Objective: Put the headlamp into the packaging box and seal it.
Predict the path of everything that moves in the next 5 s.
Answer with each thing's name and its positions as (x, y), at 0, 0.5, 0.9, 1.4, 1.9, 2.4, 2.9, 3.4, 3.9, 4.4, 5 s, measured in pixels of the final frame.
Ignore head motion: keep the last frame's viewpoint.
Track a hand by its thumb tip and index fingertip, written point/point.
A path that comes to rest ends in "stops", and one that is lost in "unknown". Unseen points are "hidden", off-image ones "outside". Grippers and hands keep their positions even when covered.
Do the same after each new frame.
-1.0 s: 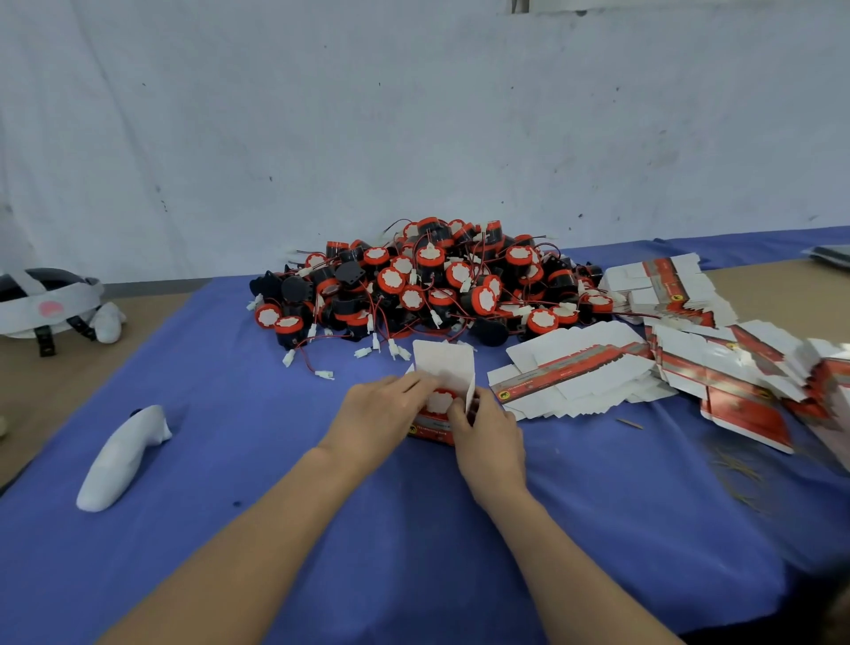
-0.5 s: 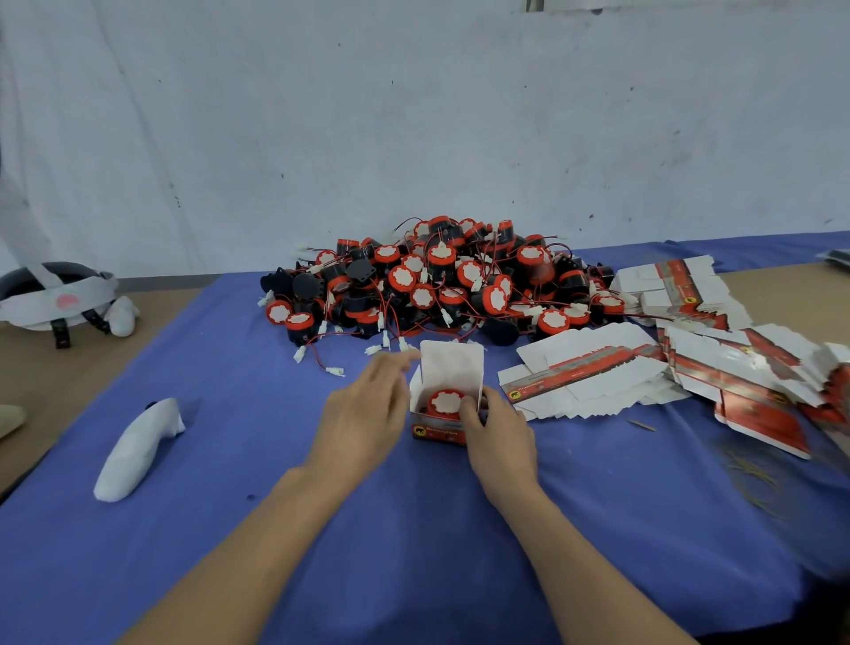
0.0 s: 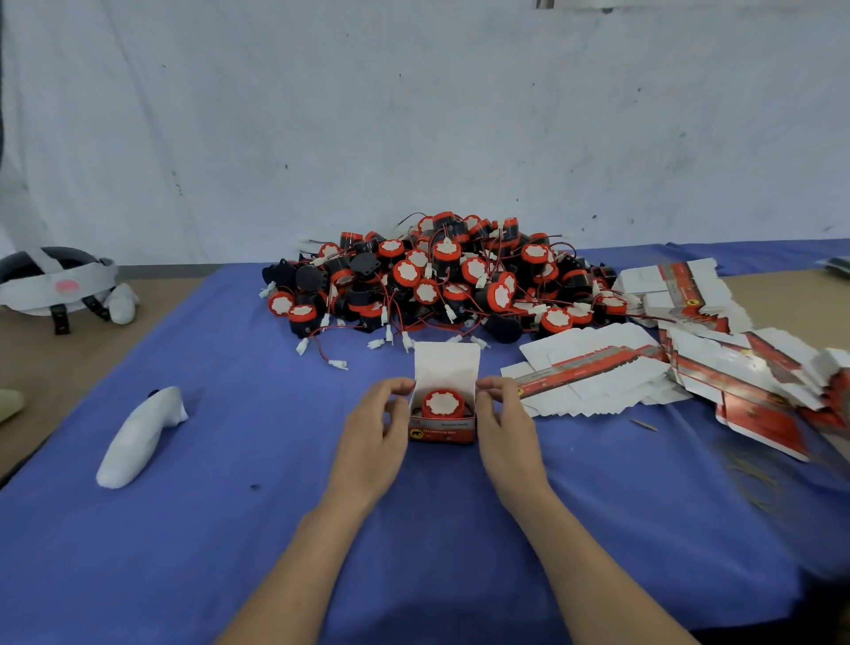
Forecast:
red and white packaging box: (444, 412) (443, 411) (437, 419) (434, 425) (435, 424) (443, 425) (442, 432) (443, 430) (440, 429) (471, 422) (726, 354)
left hand: (400, 397)/(417, 386) (414, 402)/(429, 406) (405, 408)/(408, 371) (388, 409)/(417, 401) (445, 427)/(446, 409) (440, 427)/(449, 411) (429, 418)/(435, 414) (419, 427)/(431, 412) (430, 444)/(431, 432) (457, 378)/(468, 395) (710, 278)/(696, 326)
right hand: (484, 389)/(476, 385) (472, 400)/(462, 398) (466, 404)/(460, 401) (471, 396)/(452, 390) (451, 404)/(442, 399) (456, 417)/(447, 397) (458, 410)/(443, 402) (461, 433)/(435, 412) (467, 440)/(443, 416) (471, 388)/(466, 398) (832, 281)/(769, 325)

